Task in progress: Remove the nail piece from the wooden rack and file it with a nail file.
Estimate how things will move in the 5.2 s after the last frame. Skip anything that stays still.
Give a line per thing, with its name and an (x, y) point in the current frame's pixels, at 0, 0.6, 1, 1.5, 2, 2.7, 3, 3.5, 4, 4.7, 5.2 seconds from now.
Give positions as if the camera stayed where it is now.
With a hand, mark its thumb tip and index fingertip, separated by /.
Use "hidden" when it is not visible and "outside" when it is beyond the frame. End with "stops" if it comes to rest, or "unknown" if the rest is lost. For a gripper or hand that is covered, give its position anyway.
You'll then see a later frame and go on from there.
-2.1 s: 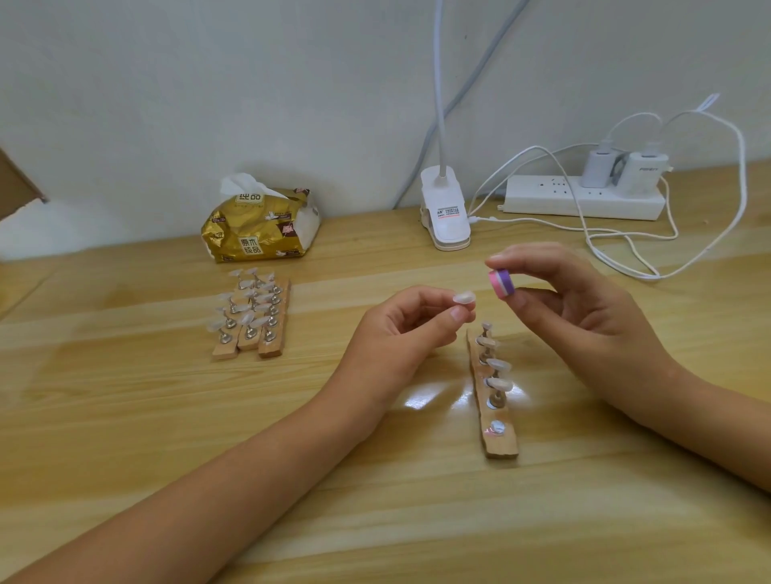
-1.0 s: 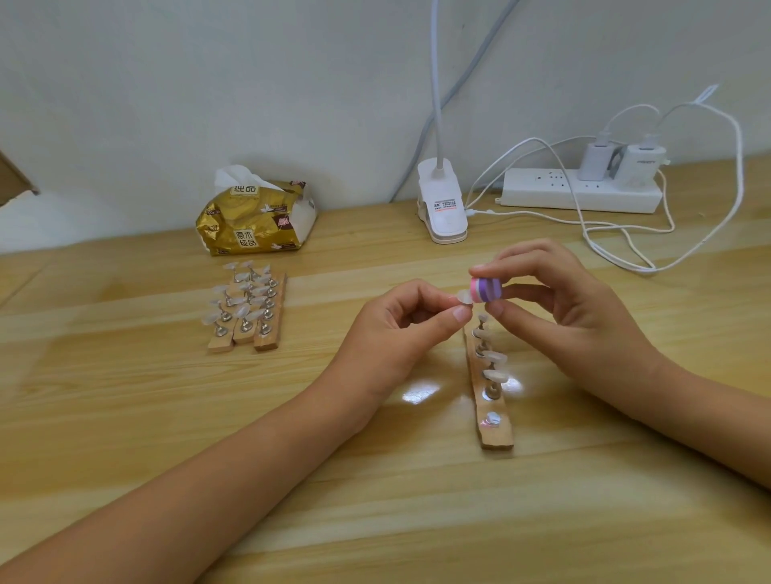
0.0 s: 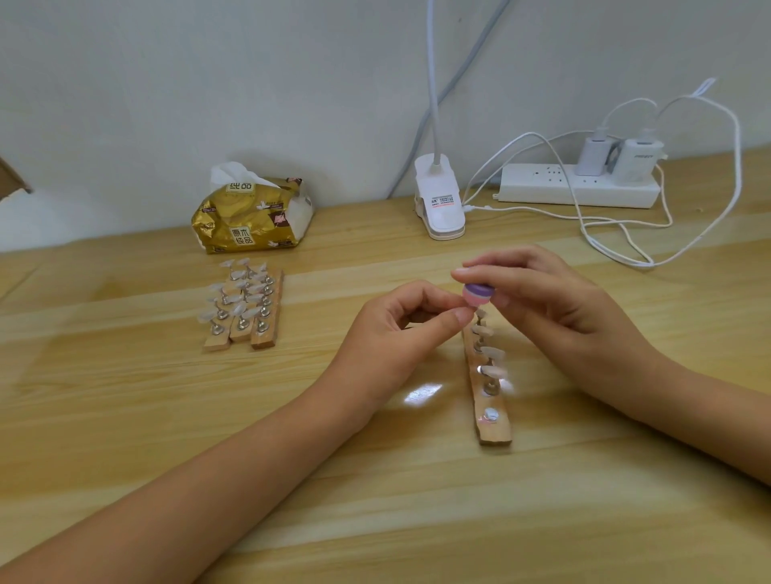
pink and purple nail buffer: (477, 294) (479, 292) (474, 296) (510, 250) (476, 302) (482, 299) (480, 303) (484, 293) stops
right hand: (490, 297)/(457, 273) (489, 295)/(457, 273) (486, 300)/(454, 275) (514, 262)/(493, 235) (492, 306)/(455, 287) (485, 304)/(459, 280) (483, 306)/(459, 276) (485, 304)/(467, 281) (481, 306)/(468, 285) (480, 314)/(476, 278) (482, 309)/(466, 279)

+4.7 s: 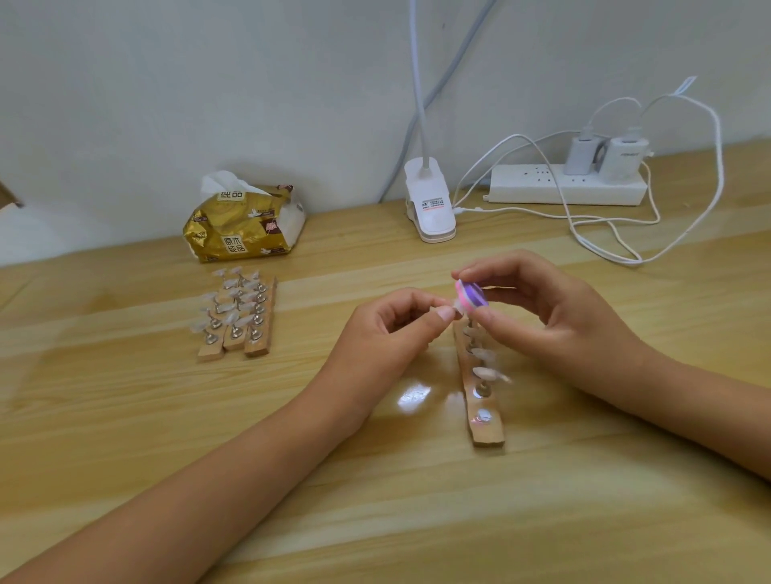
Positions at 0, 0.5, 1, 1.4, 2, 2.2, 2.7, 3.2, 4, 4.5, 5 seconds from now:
pink and purple nail buffer: (471, 296) (472, 295) (464, 295) (457, 321) (467, 294) (463, 301) (468, 295) (470, 291) (467, 317) (463, 306) (468, 294)
right hand: (470, 316)/(465, 280) (472, 311)/(455, 281) (468, 311)/(451, 282) (460, 330)/(439, 307) (468, 305)/(448, 284) (463, 314)/(445, 290) (466, 312)/(452, 286) (467, 308)/(463, 280) (465, 323)/(447, 298) (465, 315)/(445, 292) (467, 309)/(464, 287)

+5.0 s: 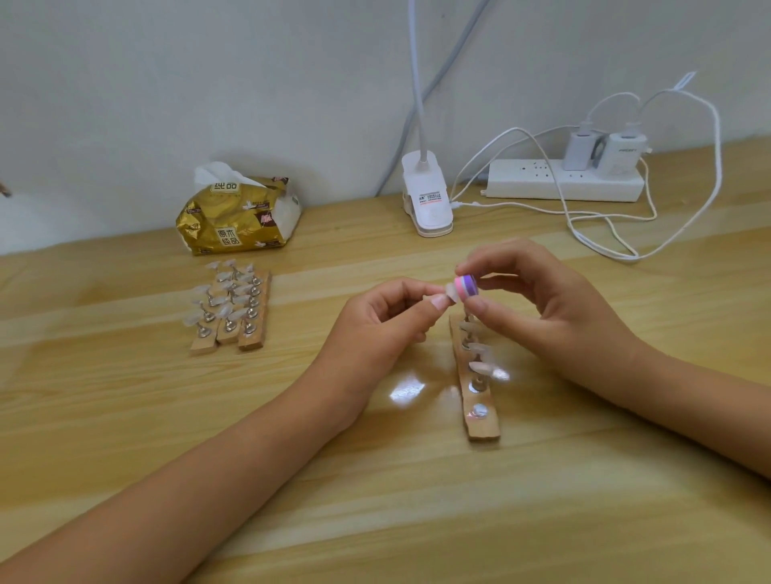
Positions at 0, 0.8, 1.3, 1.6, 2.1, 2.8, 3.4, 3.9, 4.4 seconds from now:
pink and purple nail buffer: (465, 288) (494, 264) (491, 269) (490, 270) (476, 297) (477, 296) (477, 301) (469, 297) (488, 266)
false nail on metal stand: (452, 294) (450, 287) (446, 287) (454, 289) (455, 303) stops
left hand: (449, 301)/(462, 298) (448, 296)/(457, 291) (450, 297)/(457, 286) (451, 301)/(457, 291) (454, 311)/(456, 308) (452, 311)/(457, 315) (452, 311)/(457, 315) (451, 311)/(455, 317) (450, 309)/(455, 306)
right hand: (464, 303)/(461, 281) (495, 275)/(488, 237) (497, 281)/(485, 238) (497, 282)/(495, 235) (469, 304)/(452, 270) (479, 303)/(451, 266) (473, 307)/(448, 273) (473, 304)/(447, 277) (485, 278)/(473, 249)

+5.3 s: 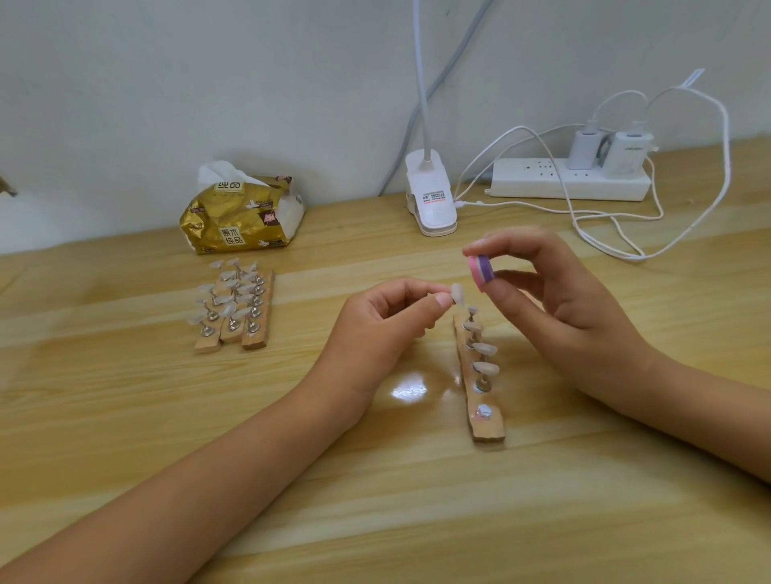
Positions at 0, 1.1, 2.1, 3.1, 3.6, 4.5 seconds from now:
pink and purple nail buffer: (481, 271) (499, 264) (498, 297) (504, 297) (504, 297) hidden
wooden nail rack: (481, 377) (481, 377) (481, 377) (481, 377) (481, 377) (466, 396)
false nail on metal stand: (457, 295) (459, 290) (456, 285) (504, 402) (477, 391) (448, 423)
left hand: (453, 298)/(465, 295) (454, 299)/(462, 287) (455, 300)/(461, 286) (498, 389)/(479, 383) (479, 388)/(469, 385) (438, 328)/(452, 316)
right hand: (484, 282)/(470, 251) (495, 271)/(490, 242) (491, 304)/(456, 256) (499, 274)/(477, 281) (488, 318)/(461, 304) (471, 356)/(458, 328)

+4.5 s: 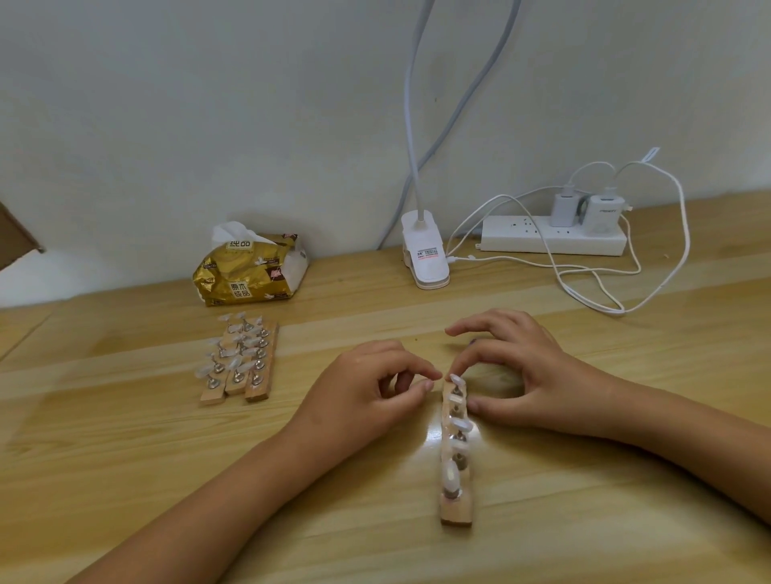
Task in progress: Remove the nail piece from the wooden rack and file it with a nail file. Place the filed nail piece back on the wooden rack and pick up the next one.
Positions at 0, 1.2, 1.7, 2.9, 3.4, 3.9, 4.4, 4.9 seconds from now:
pink and purple nail buffer: hidden (489, 347) (455, 336) (449, 349) (498, 334) (506, 338) (514, 341) (514, 341)
wooden nail rack: (457, 450) (443, 452) (443, 452) (443, 452) (443, 452) (445, 449) (745, 403) outside
false nail on metal stand: (457, 384) (432, 352) (435, 353) (438, 356) (443, 372) (450, 385) (450, 385) hidden
left hand: (431, 382)/(443, 370) (433, 362)/(444, 356) (438, 358)/(438, 365) (432, 357)/(433, 354) (444, 375)/(442, 366) (405, 356)/(410, 334) (404, 355)/(412, 337) (389, 362)/(407, 349)
right hand: (462, 409)/(449, 383) (473, 354)/(454, 338) (463, 353)/(451, 313) (458, 361)/(455, 327) (486, 342)/(466, 328) (458, 407)/(424, 375) outside outside

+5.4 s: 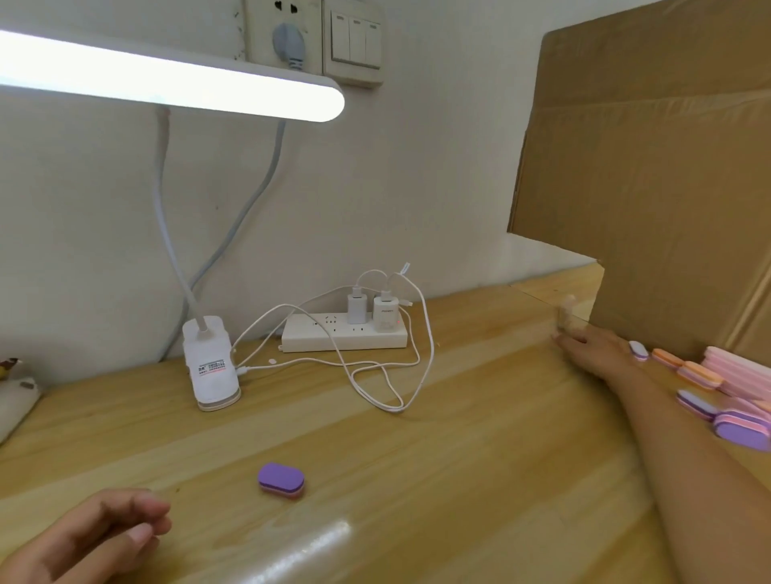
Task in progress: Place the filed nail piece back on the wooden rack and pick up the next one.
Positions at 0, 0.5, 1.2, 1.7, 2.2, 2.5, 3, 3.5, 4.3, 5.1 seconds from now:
pink and purple nail buffer: (281, 479) (281, 479) (281, 479) (281, 479) (281, 479) (284, 474) (288, 498) (238, 504) (184, 540) (210, 494)
wooden nail rack: outside outside outside outside (199, 581) outside outside outside stops
false nail on metal stand: hidden hidden hidden (145, 515) (145, 515) (145, 515) outside (172, 542) (200, 551) (193, 542)
left hand: (136, 531)/(157, 518) (160, 537)/(174, 535) outside outside (161, 578)/(186, 476) outside/(202, 559) outside (173, 578)/(160, 575) (183, 577)/(195, 581) (178, 578)/(182, 565)
right hand: (552, 331)/(557, 336) (541, 327)/(535, 322) outside outside/(88, 460) (314, 530)/(285, 437) (293, 487)/(266, 463) (287, 505)/(239, 481) (259, 509)/(216, 467) (196, 547)/(171, 527) (216, 509)/(220, 468)

